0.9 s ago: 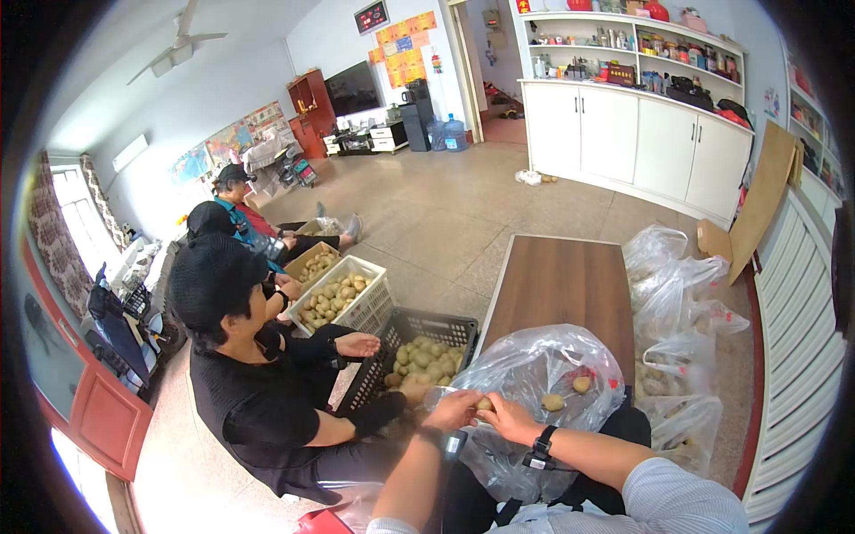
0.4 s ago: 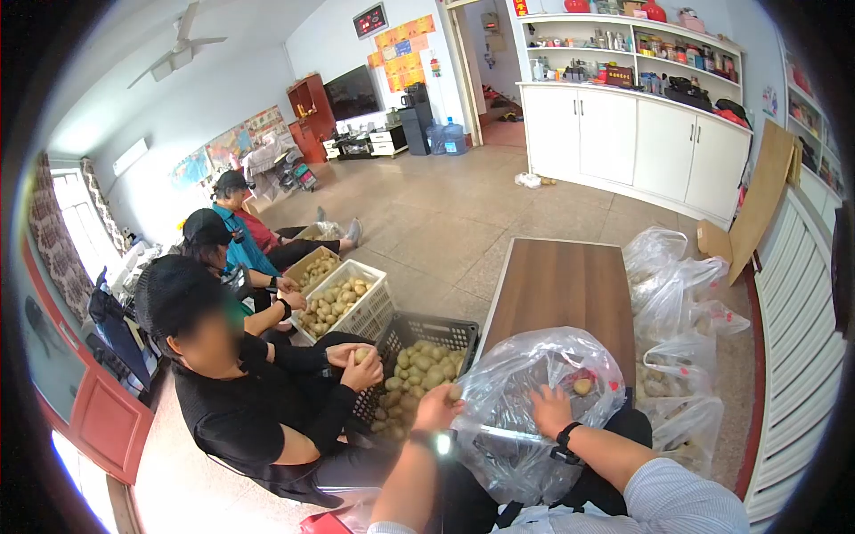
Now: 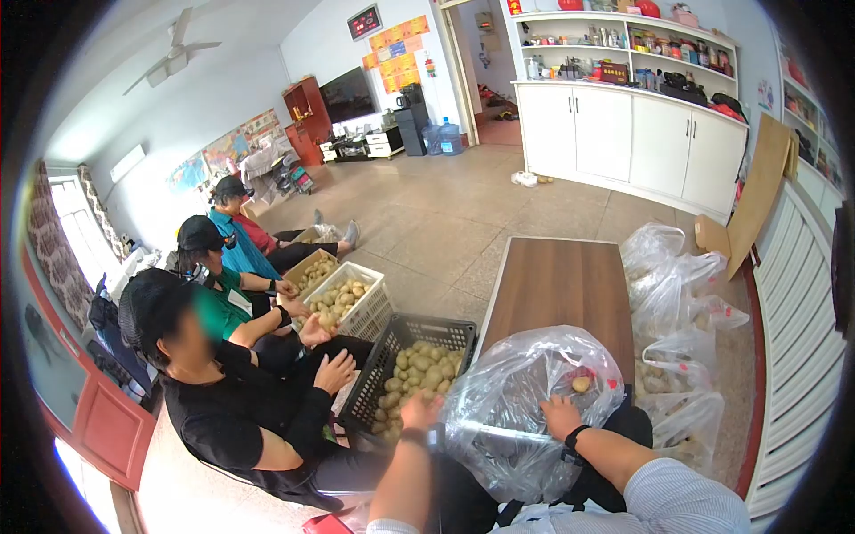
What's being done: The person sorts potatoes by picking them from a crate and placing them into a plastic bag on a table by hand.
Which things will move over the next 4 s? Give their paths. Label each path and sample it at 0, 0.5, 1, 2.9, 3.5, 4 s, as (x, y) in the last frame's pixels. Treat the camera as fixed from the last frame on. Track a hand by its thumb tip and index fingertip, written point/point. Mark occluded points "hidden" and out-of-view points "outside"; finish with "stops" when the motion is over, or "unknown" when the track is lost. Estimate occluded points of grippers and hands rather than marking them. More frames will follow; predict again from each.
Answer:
yellow potato: hidden hidden (527, 417) (417, 400) hidden hidden
yellow potato: (581, 383) (581, 383) (581, 383) (570, 381) (539, 418) (496, 416)
left hand: (438, 394)/(425, 393) (421, 396)/(418, 400) (429, 395)/(430, 397) (422, 407)/(406, 412) (423, 413)/(411, 415) (451, 391)/(454, 395)
right hand: (550, 414)/(542, 406) (539, 412)/(542, 407) (527, 413)/(523, 417) (571, 398)/(568, 392) (538, 414)/(537, 410) (499, 418)/(492, 409)

